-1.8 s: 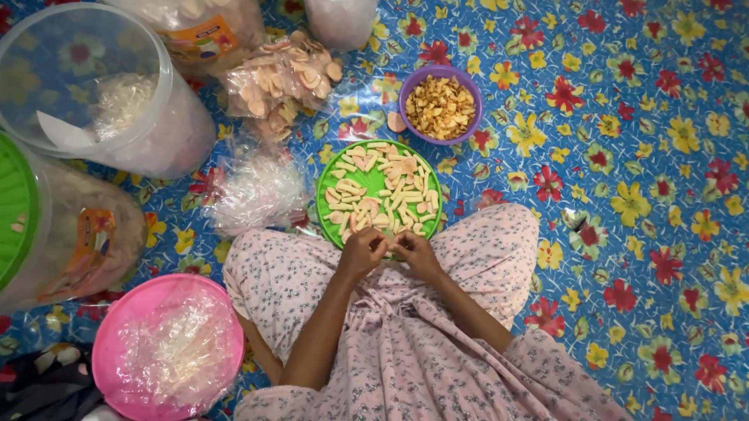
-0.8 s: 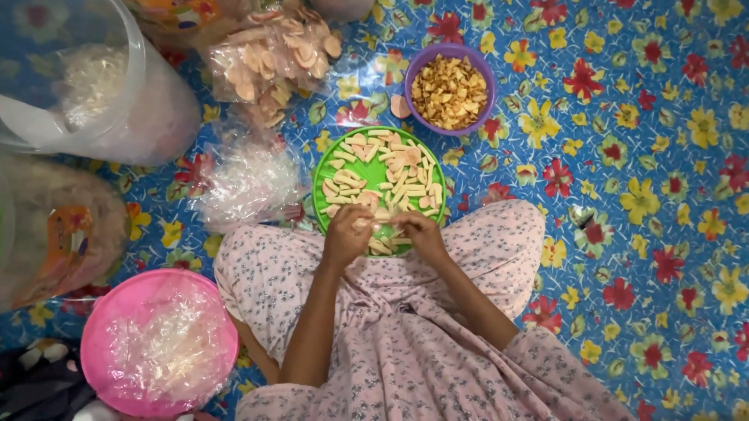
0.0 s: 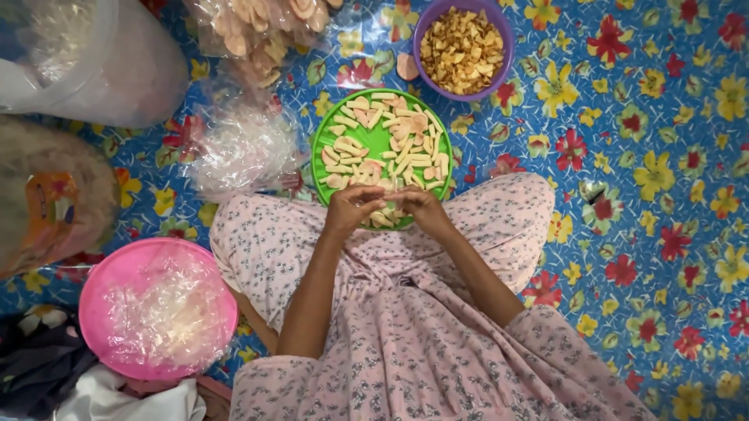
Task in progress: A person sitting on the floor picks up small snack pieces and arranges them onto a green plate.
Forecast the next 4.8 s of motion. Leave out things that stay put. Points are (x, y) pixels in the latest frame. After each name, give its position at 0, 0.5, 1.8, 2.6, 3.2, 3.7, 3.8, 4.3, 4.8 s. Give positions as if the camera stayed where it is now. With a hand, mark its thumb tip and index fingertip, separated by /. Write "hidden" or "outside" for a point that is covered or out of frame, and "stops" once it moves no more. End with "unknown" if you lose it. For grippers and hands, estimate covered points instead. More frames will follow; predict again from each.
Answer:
small clear plastic bag of snack sticks: (387, 194) (343, 168) (358, 170) (377, 181) (379, 185) (360, 168) (349, 164) (340, 159) (365, 165)
left hand: (385, 207)/(380, 190) (341, 173)/(333, 165) (355, 178)/(347, 169) (368, 189)/(363, 178) (377, 198)/(373, 183) (348, 174)/(343, 167) (335, 171)/(331, 163) (333, 167)/(326, 159) (348, 168)/(342, 159)
right hand: (403, 204)/(392, 195) (378, 213)/(368, 207) (382, 192)/(379, 184) (391, 186)/(390, 179) (391, 186)/(392, 180) (391, 178)/(392, 173) (390, 178)/(392, 172) (358, 180)/(354, 155) (383, 162)/(387, 154)

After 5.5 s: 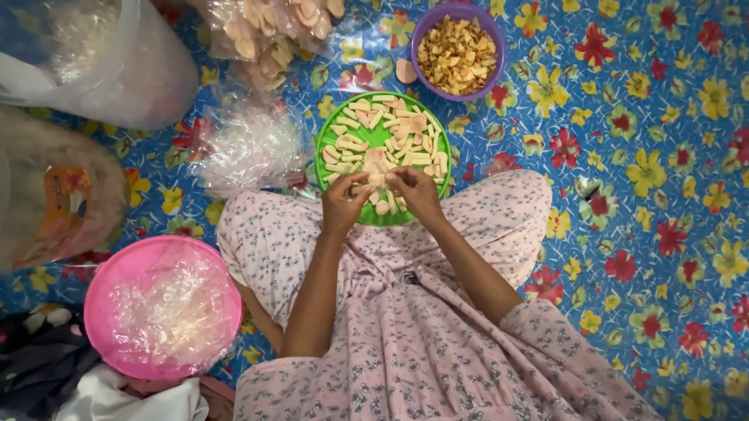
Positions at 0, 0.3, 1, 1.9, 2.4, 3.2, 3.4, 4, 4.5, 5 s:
small clear plastic bag of snack sticks: (377, 178) (376, 177) (351, 167) (361, 167) (374, 171) (376, 174) (375, 175) (376, 190) (373, 189) (375, 180)
left hand: (375, 189)/(367, 173) (378, 192)/(369, 175) (340, 175)/(334, 166) (342, 170)/(335, 157) (363, 181)/(357, 165) (367, 184)/(359, 159) (371, 186)/(361, 159) (371, 188)/(368, 182) (370, 182)/(368, 179) (369, 186)/(362, 173)
right hand: (388, 177)/(391, 174) (386, 180)/(389, 174) (375, 169)/(377, 163) (388, 172)/(387, 162) (394, 173)/(391, 165) (392, 177)/(393, 171) (390, 180)/(391, 174) (380, 184)/(379, 173) (376, 191)/(377, 180) (388, 178)/(391, 172)

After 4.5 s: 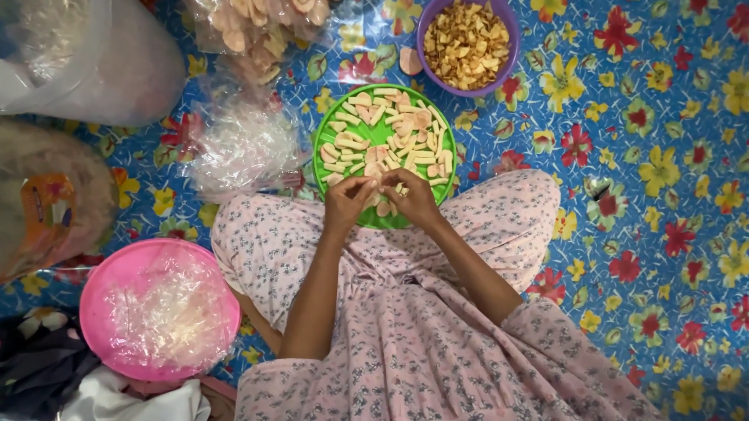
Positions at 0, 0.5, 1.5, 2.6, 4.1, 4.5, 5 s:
small clear plastic bag of snack sticks: (378, 191) (381, 182) (385, 187) (370, 172) (385, 190) (383, 190) (376, 196)
left hand: (375, 184)/(373, 180) (374, 187)/(367, 173) (373, 186)/(364, 167) (366, 177)/(356, 159) (383, 197)/(377, 178) stops
right hand: (381, 191)/(382, 180) (394, 179)/(397, 174) (406, 184)/(412, 159) (390, 208)/(396, 189) (402, 190)/(402, 177) (390, 190)/(395, 179) (381, 196)/(385, 174)

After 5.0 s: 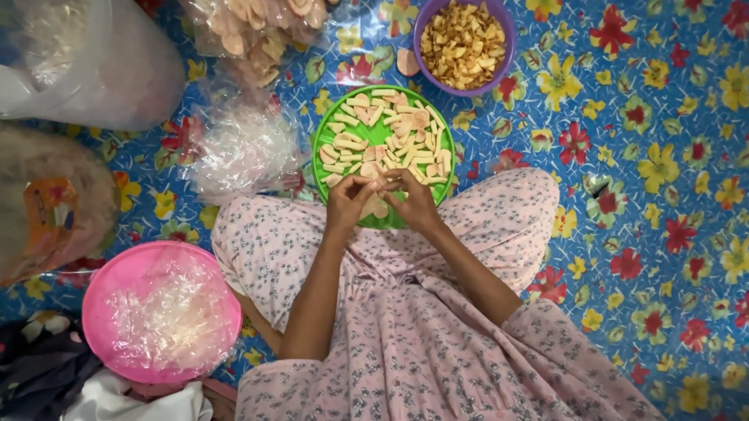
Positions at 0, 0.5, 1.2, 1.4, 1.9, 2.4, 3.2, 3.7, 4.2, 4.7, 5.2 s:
small clear plastic bag of snack sticks: (377, 196) (379, 198) (384, 204) (386, 204) (384, 195) (378, 92) hidden hidden hidden hidden hidden
left hand: (377, 185)/(373, 182) (382, 193)/(380, 185) (384, 196)/(380, 194) (386, 194)/(382, 195) (381, 188)/(378, 188) (360, 87)/(358, 88) (214, 130)/(197, 109) (263, 147)/(257, 142) (286, 141)/(281, 132) (266, 135)/(267, 135) (240, 128)/(237, 135)
right hand: (381, 197)/(385, 175) (386, 194)/(394, 174) (388, 199)/(397, 197) (392, 201)/(403, 200) (418, 191)/(426, 200) (423, 189)/(422, 201) (410, 189)/(410, 200) (401, 190)/(402, 201) stops

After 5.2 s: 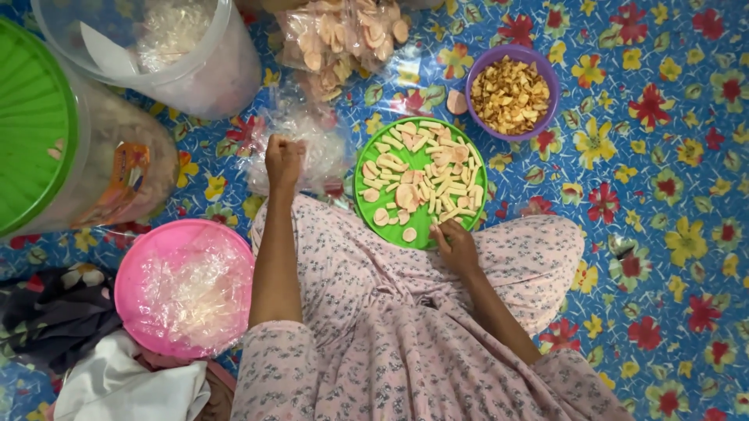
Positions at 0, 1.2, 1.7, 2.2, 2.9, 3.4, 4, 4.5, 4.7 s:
small clear plastic bag: hidden (302, 91) (353, 132) (418, 193) (428, 224) (424, 220) (425, 217) (427, 215) (427, 210)
left hand: (300, 142)/(295, 148) (311, 98)/(307, 84) (345, 143)/(338, 126) (399, 197)/(395, 188) (428, 224)/(427, 217) (417, 217)/(420, 212) (420, 214)/(421, 212) (422, 216)/(421, 215) (417, 214)/(419, 203)
right hand: (433, 227)/(433, 238) (432, 218)/(431, 228) (431, 213)/(428, 211) (438, 210)/(437, 207) (427, 226)/(433, 223) (427, 225)/(433, 223) (427, 222)/(434, 222) (432, 222)/(426, 217) (439, 219)/(438, 211)

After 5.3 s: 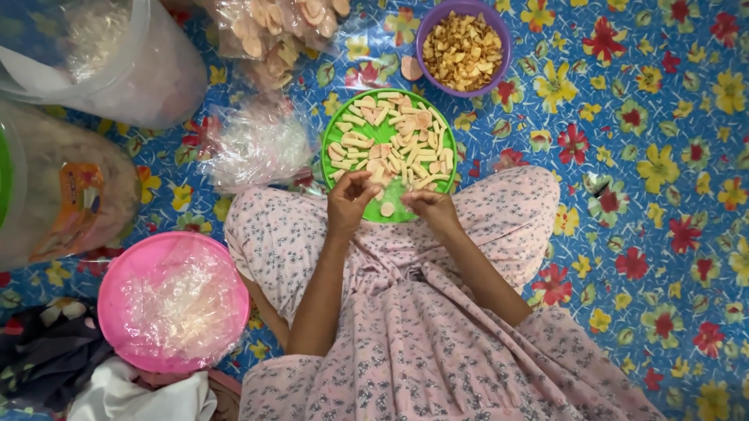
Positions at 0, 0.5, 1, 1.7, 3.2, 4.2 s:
small clear plastic bag: (392, 191) (397, 193) (390, 188) (369, 173) (393, 189) (385, 180)
left hand: (380, 190)/(369, 174) (391, 205)/(389, 193) (381, 195)/(375, 184) (361, 178)/(353, 167) (388, 197)/(385, 182) (377, 185)/(374, 175)
right hand: (408, 205)/(406, 198) (410, 208)/(402, 199) (400, 186)/(398, 182) (388, 163)/(390, 155) (396, 192)/(401, 185) (417, 139)/(407, 130)

